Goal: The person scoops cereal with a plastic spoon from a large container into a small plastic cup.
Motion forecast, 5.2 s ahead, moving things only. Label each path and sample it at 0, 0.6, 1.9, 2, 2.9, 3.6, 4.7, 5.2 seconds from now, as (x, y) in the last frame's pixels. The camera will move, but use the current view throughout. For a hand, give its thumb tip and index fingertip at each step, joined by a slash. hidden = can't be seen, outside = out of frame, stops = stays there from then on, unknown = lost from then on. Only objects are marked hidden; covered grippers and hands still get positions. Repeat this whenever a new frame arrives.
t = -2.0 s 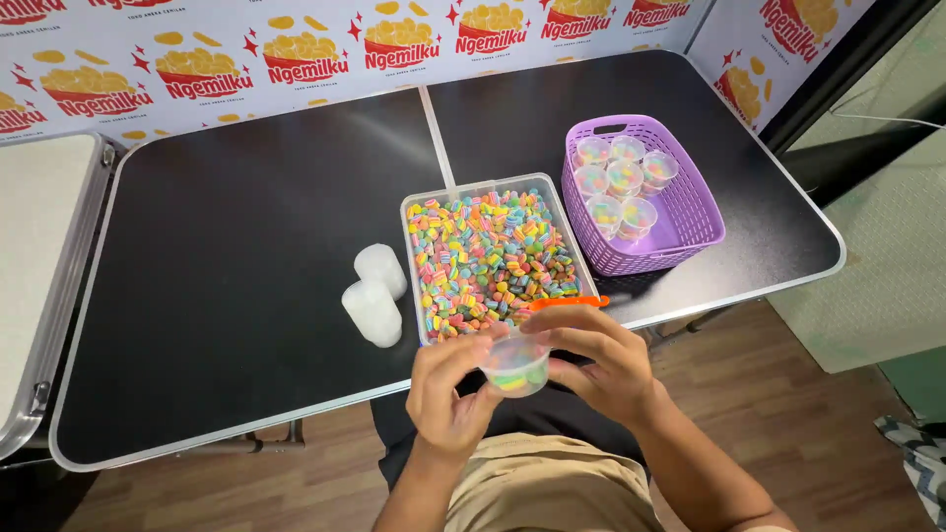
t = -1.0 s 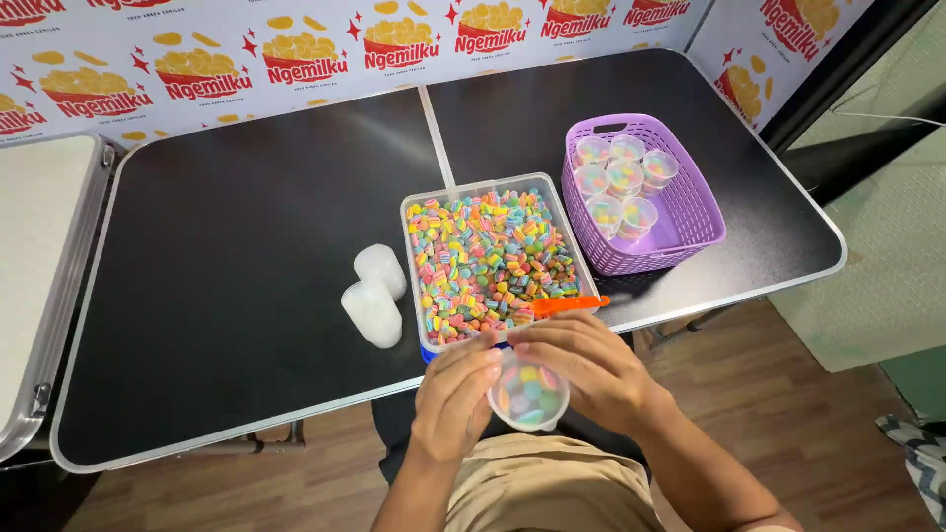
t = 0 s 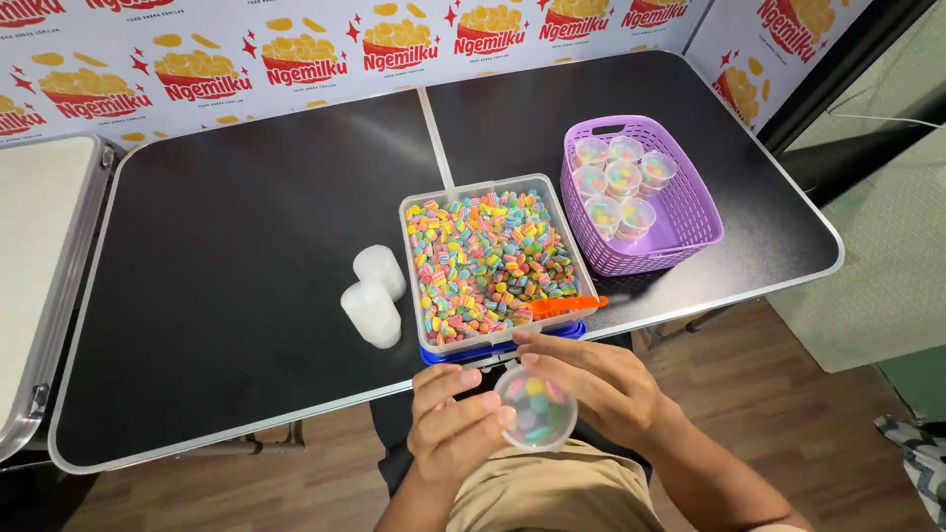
clear lidded cup of colorful cereal: (535, 408) (547, 414) (512, 326) (518, 321) (642, 212) (632, 211) stops
stack of translucent plastic cups: (372, 309) (372, 309) (372, 309) (372, 309) (372, 309) (335, 304) (364, 288) (373, 288)
left hand: (516, 416)/(507, 416) (534, 422)/(539, 445) (513, 350)/(503, 327) (515, 346)/(511, 325) (451, 334)/(455, 325) (366, 308)/(303, 277) (367, 305)/(359, 289) (397, 319)/(387, 296)
right hand: (543, 382)/(529, 360) (567, 418)/(566, 397) (522, 328)/(515, 299) (533, 310)/(527, 287) (654, 200)/(646, 195) (646, 181)/(643, 178) (569, 263)/(566, 261) (568, 274)/(566, 275)

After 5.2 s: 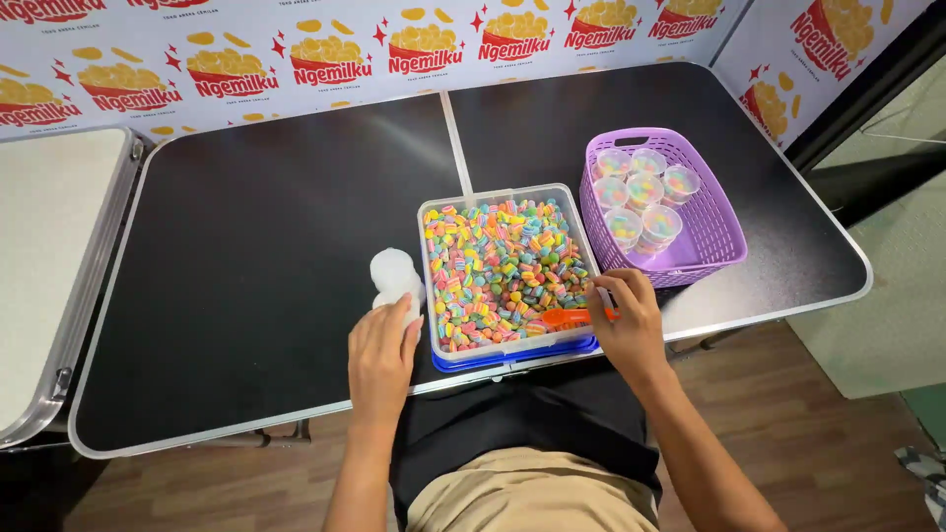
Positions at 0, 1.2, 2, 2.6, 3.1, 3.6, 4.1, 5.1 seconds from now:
small clear cup with hinged lid: hidden hidden hidden (384, 276) (429, 277) (438, 284) (403, 281) (363, 260)
stack of translucent plastic cups: (396, 291) (404, 298) (405, 301) (398, 318) (410, 308) stops
left hand: (418, 322)/(409, 299) (422, 307)/(416, 311) (409, 307)/(403, 310) (386, 294)/(383, 299) (442, 295)/(439, 297) (443, 304)/(431, 298) (404, 305)/(400, 303) (360, 272)/(357, 279)
right hand: (592, 286)/(590, 287) (582, 312)/(596, 312) stops

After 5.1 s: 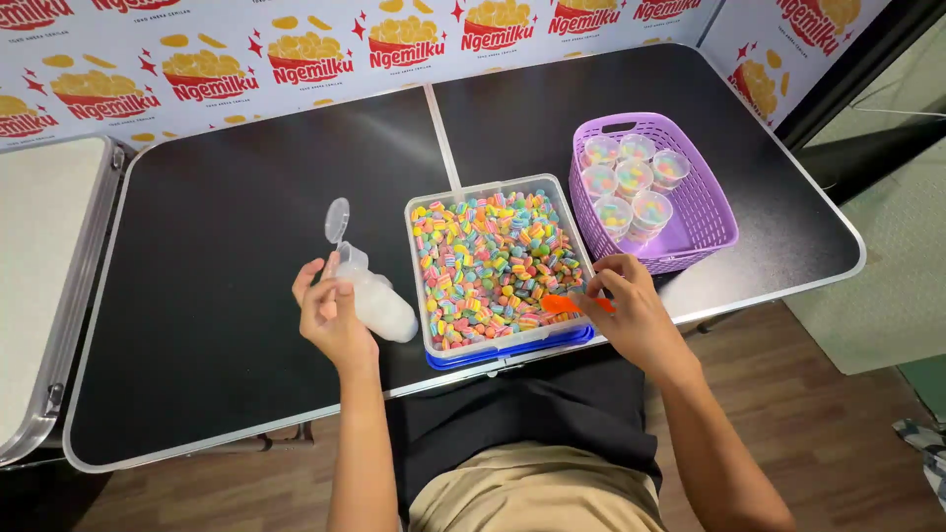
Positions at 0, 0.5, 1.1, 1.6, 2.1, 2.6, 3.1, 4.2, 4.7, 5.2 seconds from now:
small clear cup with hinged lid: (347, 262) (385, 246) (389, 254) (374, 259) (349, 267) (400, 308) (440, 328) (437, 335) stops
orange plastic spoon: (573, 304) (570, 302) (570, 299) (570, 279) (554, 289) (517, 273) (498, 265) (477, 258) (485, 264) (471, 262)
left hand: (345, 274)/(343, 281) (385, 250)/(379, 257) (383, 257)/(376, 266) (363, 267)/(356, 268) (366, 285)/(325, 262) (434, 331)/(374, 288) (456, 352)/(414, 305) (453, 356)/(421, 319) stops
right hand: (578, 301)/(592, 303) (578, 302)/(590, 303) (575, 296)/(590, 300) (576, 284)/(585, 283) (556, 289)/(559, 283) (526, 274)/(523, 267) (504, 264)/(498, 260) (476, 249)/(483, 259) (484, 249)/(493, 265) (469, 253)/(484, 262)

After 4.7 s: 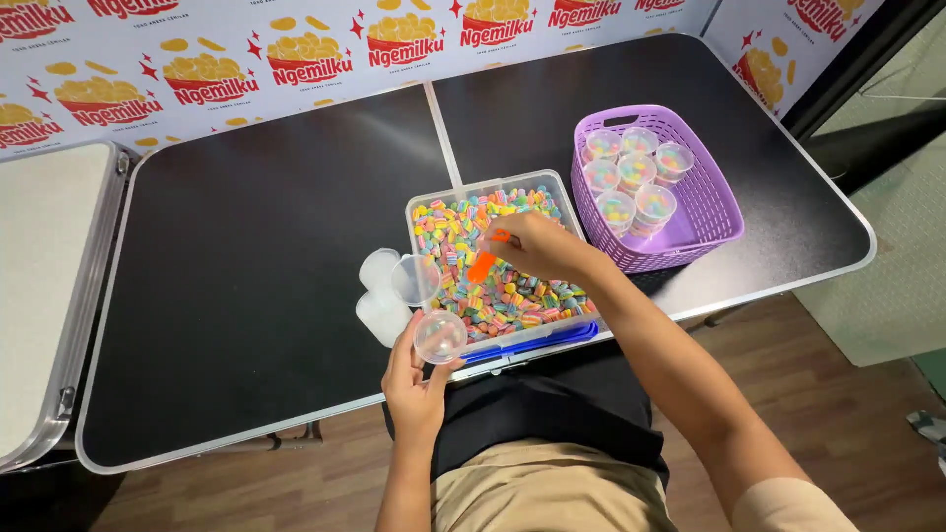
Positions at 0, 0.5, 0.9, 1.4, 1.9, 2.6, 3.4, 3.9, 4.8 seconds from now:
small clear cup with hinged lid: (439, 337) (440, 337) (441, 338) (443, 336) (452, 335) (462, 334) (459, 333) (458, 330) (455, 326)
orange plastic spoon: (486, 259) (472, 257) (476, 258) (475, 256) (493, 255) (486, 320) (467, 337) (465, 334) (459, 332)
left hand: (458, 354)/(420, 316) (460, 354)/(422, 318) (462, 356)/(424, 320) (461, 352)/(426, 317) (475, 353)/(438, 315) (490, 357)/(452, 316) (484, 351)/(444, 313) (479, 349)/(441, 311) (478, 344)/(433, 306)
right hand: (485, 244)/(495, 259) (470, 248)/(485, 257) (474, 245)/(504, 248) (473, 237)/(496, 260) (498, 234)/(520, 258) (484, 305)/(493, 313) (482, 337)/(488, 333) (483, 344)/(485, 334) (478, 331)/(477, 334)

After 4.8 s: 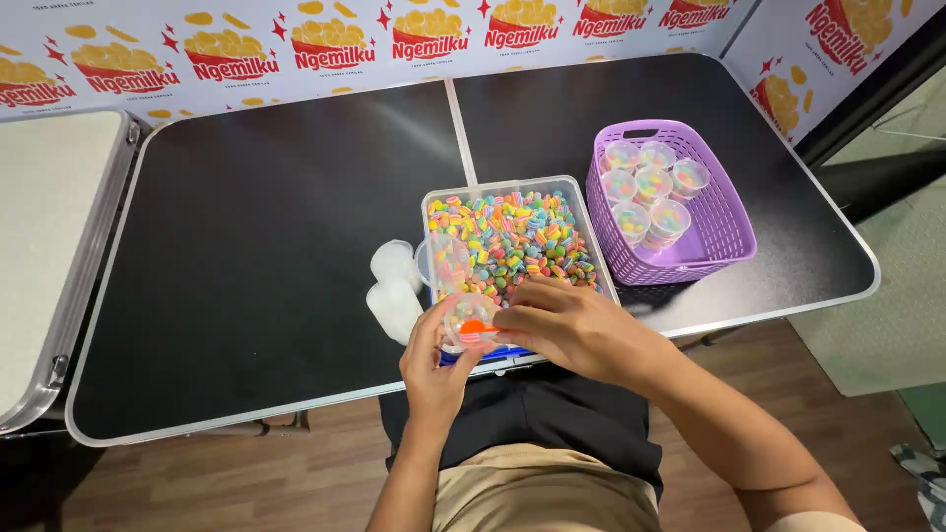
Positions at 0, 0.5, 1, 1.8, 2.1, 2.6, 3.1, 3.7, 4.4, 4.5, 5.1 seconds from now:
small clear cup with hinged lid: (471, 322) (472, 321) (452, 318) (443, 331) (439, 331) (439, 335) (444, 334) (456, 335) (466, 335) (465, 336) (458, 340)
orange plastic spoon: (482, 328) (483, 329) (519, 270) (494, 283) (486, 277) (488, 282) (494, 275) (515, 260) (478, 310) (476, 313) (472, 327)
left hand: (493, 343)/(452, 301) (492, 339)/(450, 300) (476, 340)/(429, 303) (466, 346)/(422, 315) (462, 342)/(415, 315) (462, 345)/(416, 315) (466, 347)/(420, 318) (479, 349)/(439, 319) (487, 348)/(448, 320) stops
right hand: (501, 328)/(500, 331) (502, 332)/(505, 333) (536, 270)/(527, 260) (497, 278)/(496, 290) (494, 277)/(487, 274) (497, 277)/(491, 279) (500, 264)/(494, 274) (518, 244)/(537, 272) (480, 296)/(485, 314) (477, 300)/(482, 318) (468, 326)/(503, 328)

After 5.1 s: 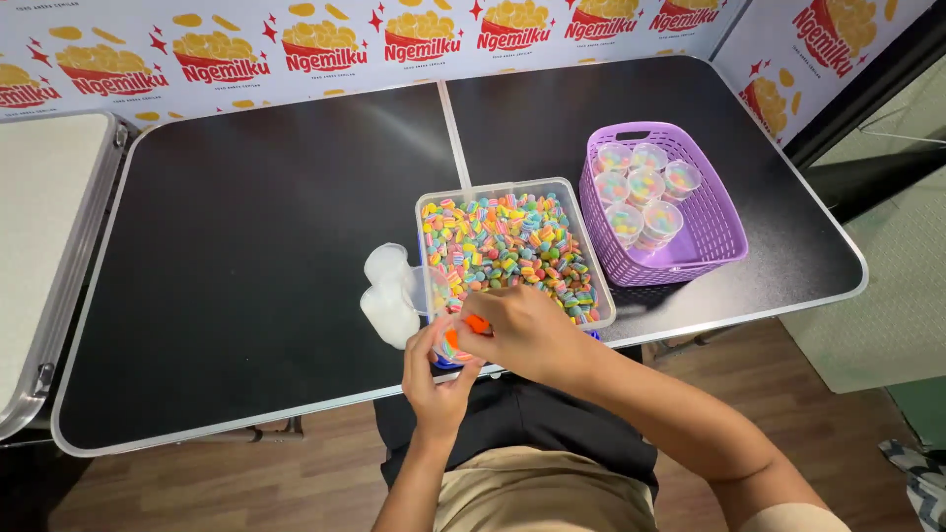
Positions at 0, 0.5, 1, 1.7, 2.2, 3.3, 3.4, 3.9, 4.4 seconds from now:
orange plastic spoon: (467, 330) (466, 334) (518, 268) (529, 246) (521, 262) (486, 273) (487, 274) (490, 286) (479, 288)
right hand: (463, 328)/(498, 331) (462, 326)/(475, 337) (523, 266)/(522, 260) (534, 236)/(540, 255) (528, 253)/(525, 267) (499, 268)/(500, 268) (496, 272)/(511, 276) (498, 275)/(498, 271) (512, 278)/(507, 289)

